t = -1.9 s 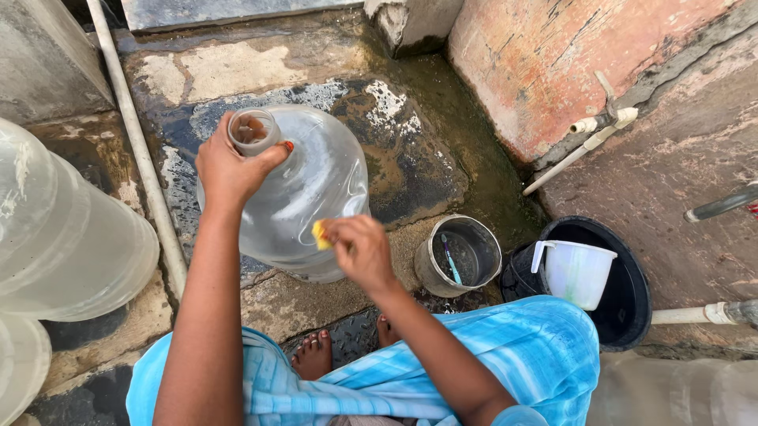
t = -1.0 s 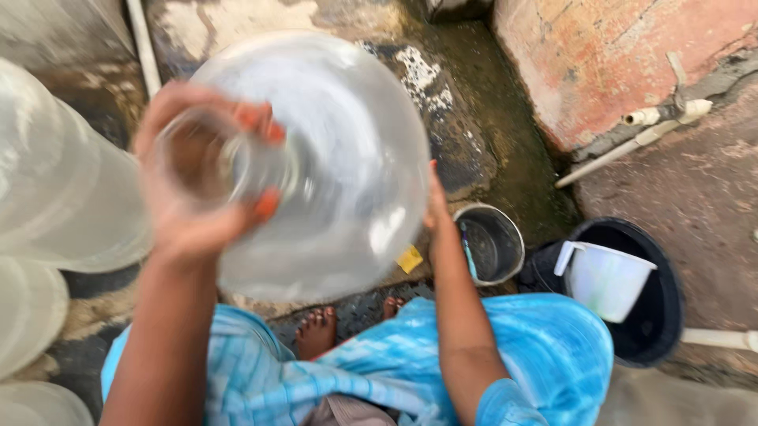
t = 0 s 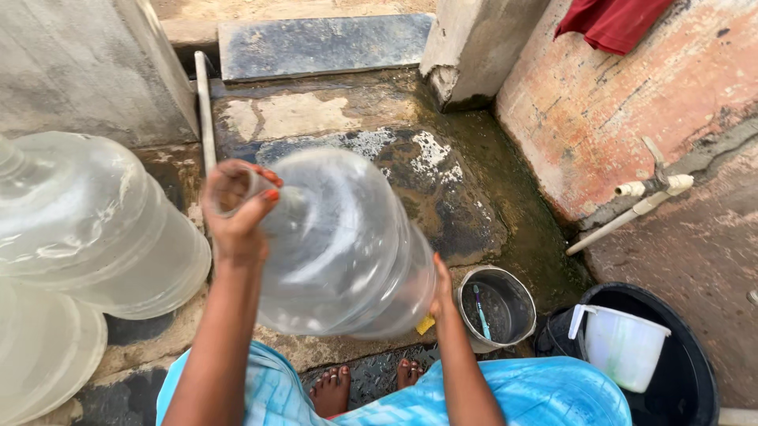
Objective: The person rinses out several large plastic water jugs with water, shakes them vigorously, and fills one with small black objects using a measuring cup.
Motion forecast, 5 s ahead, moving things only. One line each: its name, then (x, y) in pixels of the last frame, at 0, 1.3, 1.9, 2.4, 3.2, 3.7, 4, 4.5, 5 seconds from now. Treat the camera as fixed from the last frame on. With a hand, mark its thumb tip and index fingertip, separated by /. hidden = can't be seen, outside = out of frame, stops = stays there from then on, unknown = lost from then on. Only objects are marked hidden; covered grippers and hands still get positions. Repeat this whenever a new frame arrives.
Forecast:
clear plastic water jug: (338, 243) (338, 220) (336, 211) (334, 226) (332, 208) (333, 208) (329, 207) (326, 208) (356, 221)
left hand: (273, 193)/(251, 166) (240, 179)/(215, 152) (231, 189)/(210, 159) (244, 167)/(226, 154) (173, 218)/(155, 181) (210, 194)/(201, 170) (208, 185)/(199, 162) (180, 211)/(154, 123) (92, 382)/(87, 294)
right hand: (439, 254)/(417, 255) (455, 232)/(440, 233) (476, 233)/(448, 233) (453, 235)/(431, 243) (497, 232)/(483, 218) (476, 228)/(456, 224) (465, 236)/(459, 233) (491, 224)/(446, 225) (516, 227)/(493, 212)

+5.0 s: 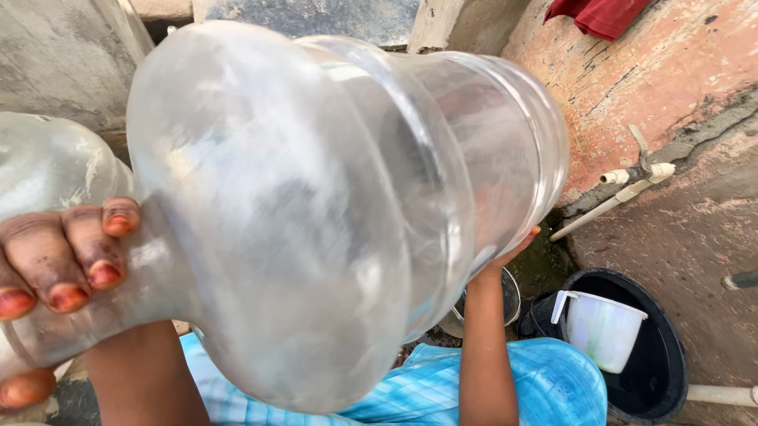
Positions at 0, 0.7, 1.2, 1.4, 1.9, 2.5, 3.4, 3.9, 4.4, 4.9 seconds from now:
clear plastic water jug: (338, 207) (336, 190) (297, 174) (326, 202) (334, 187) (331, 191) (328, 196) (329, 204) (328, 225) (338, 166)
left hand: (46, 386)/(33, 293) (216, 191)/(197, 164) (108, 201)/(74, 115) (230, 142)/(201, 120) (164, 227)/(131, 170) (201, 170)/(188, 149) (216, 158)/(197, 134) (216, 159)/(209, 141) (228, 160)/(216, 143) (213, 146)/(174, 105)
right hand: (500, 213)/(478, 197) (481, 225)/(476, 217) (535, 182)/(467, 181) (440, 221)/(421, 225) (478, 213)/(467, 202) (466, 223)/(459, 220) (460, 219)/(456, 223) (458, 222)/(434, 233) (446, 234)/(428, 240) (481, 210)/(452, 207)

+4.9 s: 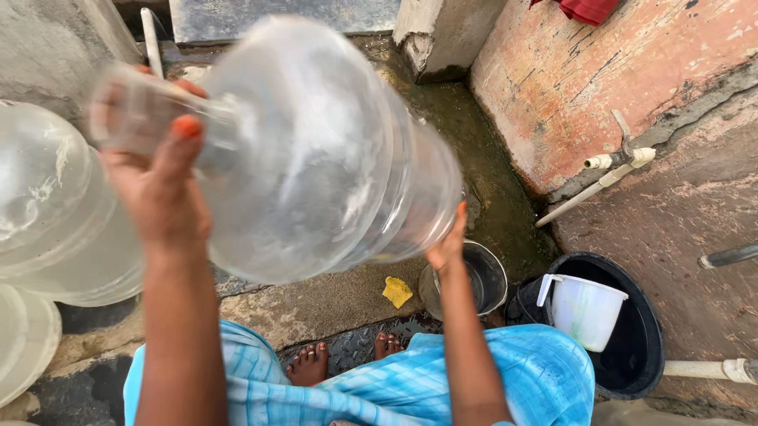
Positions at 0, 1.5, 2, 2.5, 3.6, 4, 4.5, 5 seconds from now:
clear plastic water jug: (322, 160) (353, 172) (408, 115) (368, 170) (356, 148) (380, 132) (353, 191) (368, 151)
left hand: (186, 140)/(143, 95) (138, 146)/(146, 149) (182, 159)/(197, 161) (180, 152)/(192, 165) (124, 175)/(125, 158) (157, 153)/(158, 155) (167, 174)/(168, 180) (154, 162)/(166, 170)
right hand: (467, 203)/(439, 200) (496, 121)/(486, 122) (597, 176)/(647, 116) (505, 172)/(508, 162) (535, 176)/(522, 167) (555, 176)/(532, 155) (481, 179)/(484, 174) (540, 177)/(523, 159)

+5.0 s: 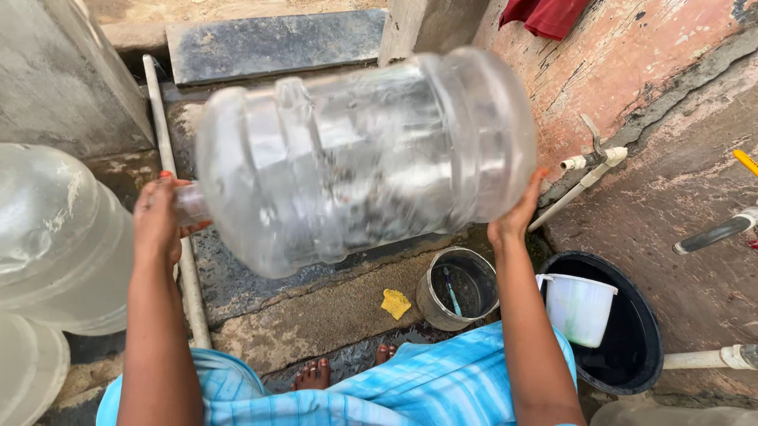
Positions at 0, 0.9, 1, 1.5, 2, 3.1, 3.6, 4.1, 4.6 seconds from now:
clear plastic water jug: (361, 160) (369, 164) (361, 158) (354, 173) (361, 155) (359, 209) (348, 115) (343, 184) (334, 139)
left hand: (167, 180)/(178, 187) (114, 176)/(132, 179) (137, 163)/(164, 169) (169, 187)/(170, 181) (172, 166)/(182, 173) (199, 185)/(215, 217) (113, 168)/(105, 155) (179, 179)/(181, 203) (127, 198)/(100, 183)
right hand: (522, 175)/(507, 160) (525, 181)/(496, 167) (530, 179)/(498, 165) (508, 180)/(493, 183) (524, 171)/(502, 154) (483, 181)/(476, 182) (551, 170)/(523, 139) (490, 175)/(474, 171) (530, 177)/(505, 148)

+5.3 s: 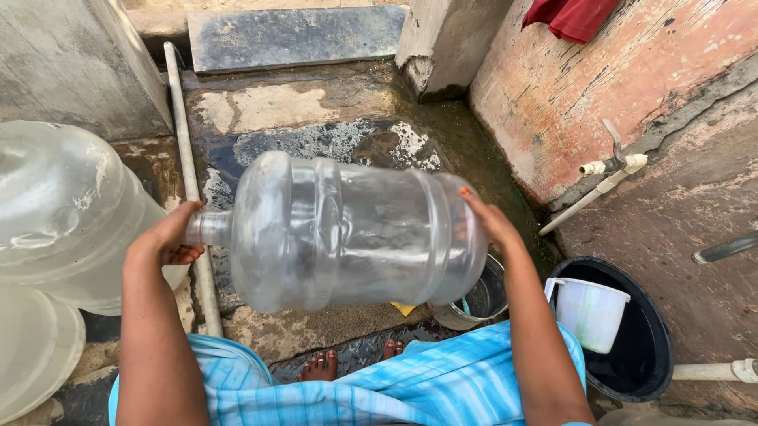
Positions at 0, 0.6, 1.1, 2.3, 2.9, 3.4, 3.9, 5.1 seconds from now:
clear plastic water jug: (353, 234) (354, 150) (348, 239) (341, 169) (347, 157) (348, 137) (357, 145) (359, 219)
left hand: (200, 205)/(204, 242) (137, 159)/(144, 165) (202, 203)/(202, 234) (160, 168)/(153, 161) (152, 158)/(166, 167) (151, 164)/(134, 141) (171, 163)/(187, 174) (210, 202)/(214, 235)
right hand: (465, 193)/(458, 210) (520, 167)/(493, 146) (453, 186)/(449, 202) (482, 167)/(479, 156) (520, 160)/(500, 151) (513, 166)/(505, 141) (532, 165)/(520, 154) (478, 180)/(466, 186)

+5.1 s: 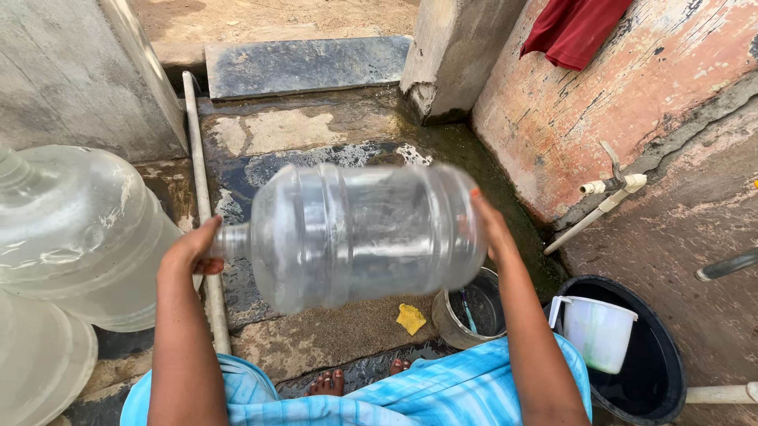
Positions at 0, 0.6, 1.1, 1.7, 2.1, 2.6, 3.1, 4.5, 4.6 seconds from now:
clear plastic water jug: (361, 234) (381, 149) (358, 249) (371, 131) (359, 192) (372, 103) (359, 173) (398, 108) (378, 140)
left hand: (218, 218)/(221, 250) (169, 182)/(168, 173) (215, 217)/(210, 250) (137, 145)/(156, 139) (192, 184)/(203, 200) (155, 162)/(153, 147) (190, 167)/(191, 171) (207, 181)/(169, 136) (228, 196)/(194, 130)
right hand: (476, 197)/(466, 203) (580, 193)/(555, 156) (454, 204)/(456, 226) (525, 158)/(494, 139) (498, 170)/(474, 177) (563, 169)/(532, 139) (511, 164)/(482, 174) (616, 140)/(625, 122) (553, 173)/(537, 165)

